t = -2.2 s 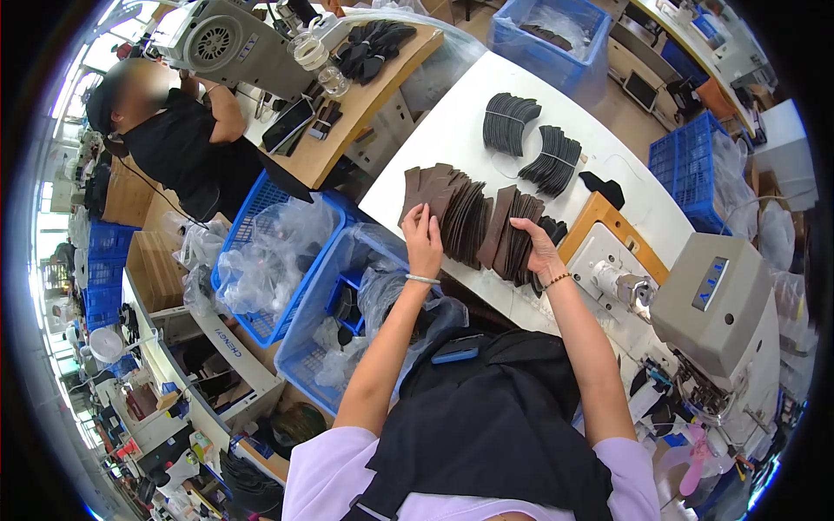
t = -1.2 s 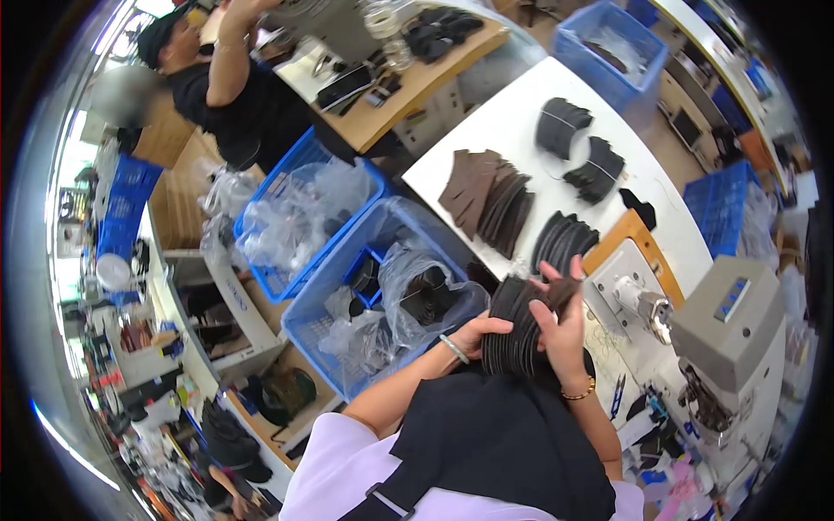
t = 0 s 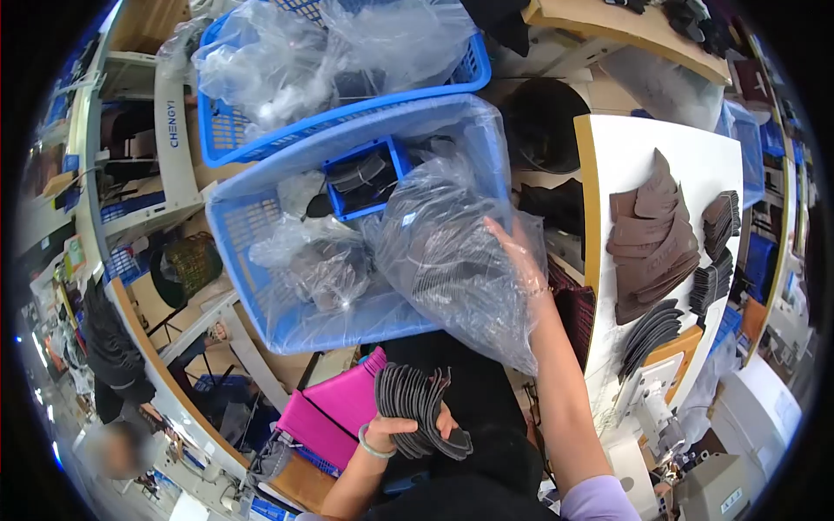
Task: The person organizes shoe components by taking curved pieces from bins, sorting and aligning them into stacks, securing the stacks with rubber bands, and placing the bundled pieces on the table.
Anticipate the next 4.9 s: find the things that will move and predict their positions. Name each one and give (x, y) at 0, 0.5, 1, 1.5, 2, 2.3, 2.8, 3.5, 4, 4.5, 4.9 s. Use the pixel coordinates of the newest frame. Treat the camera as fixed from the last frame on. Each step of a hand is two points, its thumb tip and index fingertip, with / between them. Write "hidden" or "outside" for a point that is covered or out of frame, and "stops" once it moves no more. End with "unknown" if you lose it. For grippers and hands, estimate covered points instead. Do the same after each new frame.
stack of dark curved shoe pieces: (414, 408) (366, 371) (439, 220) (409, 196) (405, 194) (411, 186) (411, 228) (495, 501) outside (632, 496) (678, 457)
single dark curved shoe piece: hidden hidden hidden hidden hidden hidden (530, 132) (684, 509) outside outside (735, 423)
plastic-lined blue crate with bagged parts: (362, 228) (296, 236) (279, 238) stops
left hand: (409, 431)/(446, 383) (349, 400)/(391, 342) (431, 232)/(449, 201) (417, 196)/(421, 189) (421, 190)/(427, 180) (416, 188)/(424, 175) (393, 224)/(423, 196) (505, 516)/(567, 450) outside/(650, 493) (665, 482)/(656, 472) (695, 458)/(691, 436)
right hand: (485, 222)/(492, 213) (375, 262)/(391, 238) (534, 147)/(531, 143) (520, 120)/(526, 116) (503, 74)/(510, 71) (530, 97)/(537, 97) (529, 129)/(537, 130) outside/(696, 505) outside (660, 519)/outside (683, 482)/(697, 454)

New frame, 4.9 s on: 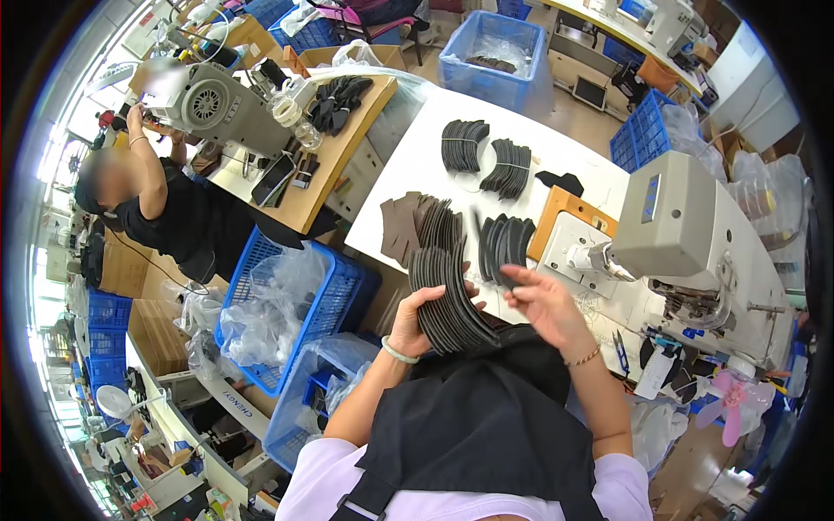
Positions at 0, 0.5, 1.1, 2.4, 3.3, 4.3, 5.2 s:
stack of dark curved shoe pieces: (443, 300) (421, 289) (435, 302) (513, 346) (533, 366) (528, 372) (528, 374)
left hand: (440, 289)/(468, 277) (408, 281)/(432, 273) (435, 307)/(453, 290) (519, 345)/(527, 330) (536, 357)/(540, 343) (534, 358)/(540, 348) (528, 359)/(538, 354)
right hand: (520, 290)/(505, 268) (454, 310)/(458, 283) (467, 333)/(468, 316) (551, 348)/(544, 317) (569, 367)/(561, 339) (568, 367)/(551, 328) (568, 368)/(550, 340)

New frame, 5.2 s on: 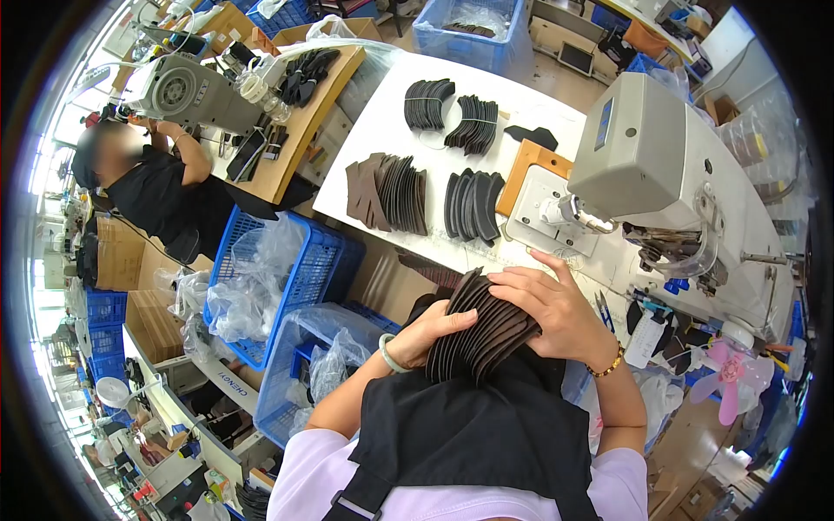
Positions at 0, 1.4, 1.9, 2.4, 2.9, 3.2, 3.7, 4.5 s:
stack of dark curved shoe pieces: (477, 328) (394, 262) (400, 248) (429, 261) (433, 272) (437, 300) (532, 386) (483, 339)
single dark curved shoe piece: hidden (493, 199) (495, 191) (455, 247) hidden hidden hidden hidden
pale rubber band: hidden hidden hidden hidden (551, 284) (542, 279) (609, 274) (542, 290)
left hand: (474, 310)/(493, 308) (380, 245)/(415, 249) (385, 228)/(421, 232) (419, 241)/(457, 245) (392, 247)/(462, 254) (411, 284)/(468, 289) (500, 429)/(537, 374) (480, 358)/(515, 323)
right hand: (526, 323)/(497, 287) (483, 220)/(499, 216) (486, 223)/(501, 212) (449, 282)/(451, 270) (542, 286)/(548, 287) (542, 278)/(547, 276) (616, 270)/(611, 267) (536, 321)/(509, 270)

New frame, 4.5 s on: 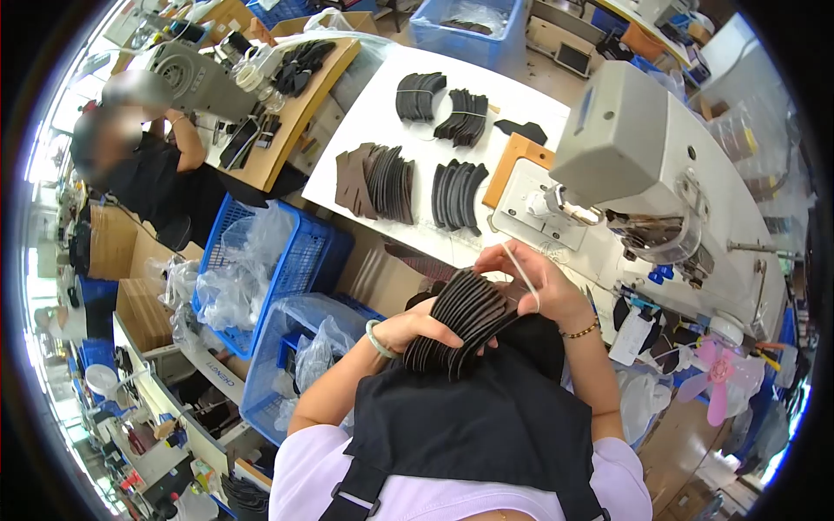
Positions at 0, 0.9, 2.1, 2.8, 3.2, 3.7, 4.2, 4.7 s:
stack of dark curved shoe pieces: (461, 322) (429, 307) (400, 245) (412, 141) (414, 89) (416, 70) (421, 76) (415, 80)
pale rubber band: (521, 274) (408, 306) (399, 241) (409, 137) (411, 87) (414, 68) stops
left hand: (457, 340)/(494, 307) (430, 339)/(449, 317) (384, 236)/(401, 232) (410, 137)/(406, 133) (409, 86)/(393, 84) (417, 74)/(395, 64) (422, 84)/(395, 66) (330, 135)/(327, 133)
right hand: (514, 303)/(489, 253) (422, 316)/(395, 277) (390, 258)/(395, 231) (412, 152)/(430, 140) (413, 99)/(437, 90) (408, 87)/(430, 74) (407, 95)/(430, 90) (462, 112)/(496, 119)

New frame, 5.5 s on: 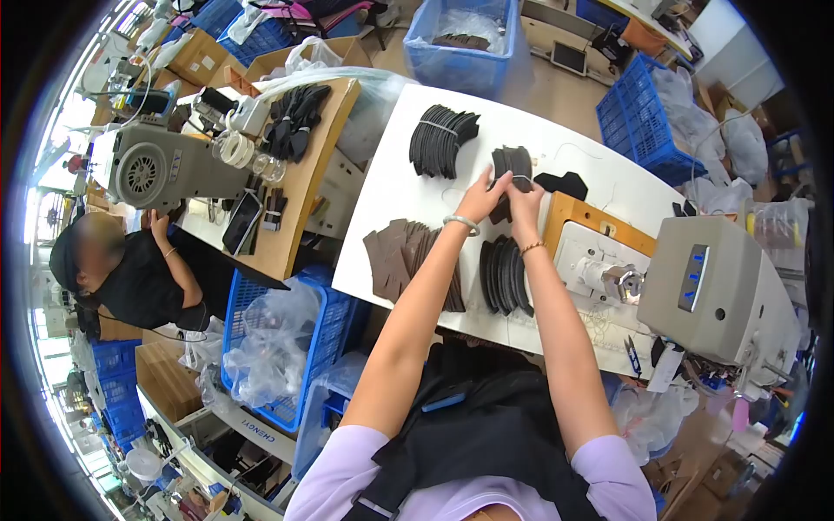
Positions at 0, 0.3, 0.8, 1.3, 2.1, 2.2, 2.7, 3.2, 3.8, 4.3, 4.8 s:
banded bundle of dark curved pieces: (511, 180) (517, 157) (493, 157) stops
stack of brown curved shoe pieces: (410, 260) (410, 260) (410, 260) (410, 260) (426, 266) (427, 264) (451, 265) (474, 273) (475, 280) (504, 297) (474, 327)
left hand: (503, 177)/(487, 165) (499, 151)/(512, 159) (490, 187)/(471, 166) (362, 274)/(354, 266) (408, 274)/(389, 253) (407, 272)/(390, 251) (409, 266)/(383, 245) (389, 265)/(370, 250) (452, 271)/(450, 276) (448, 283)/(446, 277) (449, 321)/(456, 298)
right hand: (504, 179)/(523, 182) (506, 188)/(520, 167) (499, 188)/(515, 166) (480, 217)/(487, 202) (418, 263)/(419, 264) (417, 261)/(420, 261) (441, 263)/(462, 251) (465, 269)/(481, 257) (462, 275)/(476, 264) (502, 296)/(503, 281) (464, 343)/(474, 308)

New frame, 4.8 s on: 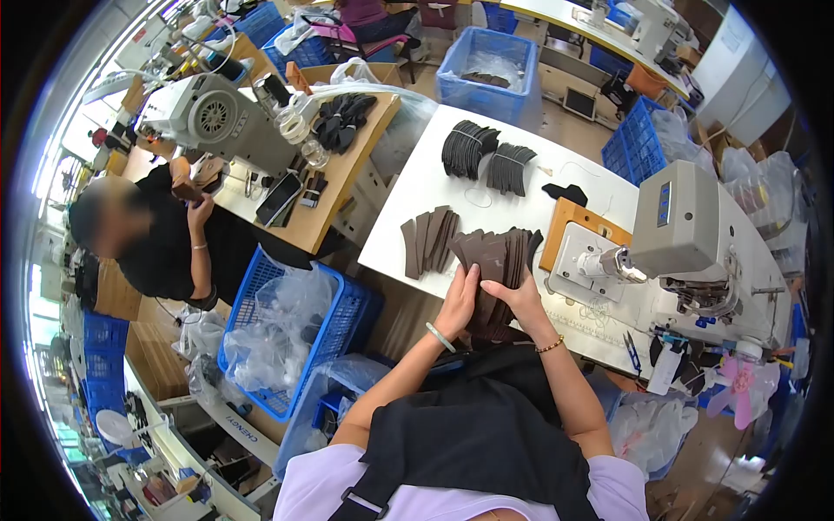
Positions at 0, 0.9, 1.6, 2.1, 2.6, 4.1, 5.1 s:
stack of brown curved shoe pieces: (494, 276) (522, 307) (527, 314) (534, 335) (531, 320) (512, 337) (525, 329)
left hand: (473, 267)/(478, 256) (509, 298)/(503, 293) (519, 328)/(510, 307) (541, 342)/(525, 310) (513, 332)/(515, 320) (472, 337)/(496, 329) (511, 329)/(514, 313)
right hand: (487, 282)/(494, 258) (521, 307)/(517, 287) (517, 311)/(525, 288) (537, 342)/(528, 309) (533, 317)/(537, 287) (530, 336)/(531, 306) (529, 315)/(523, 302)

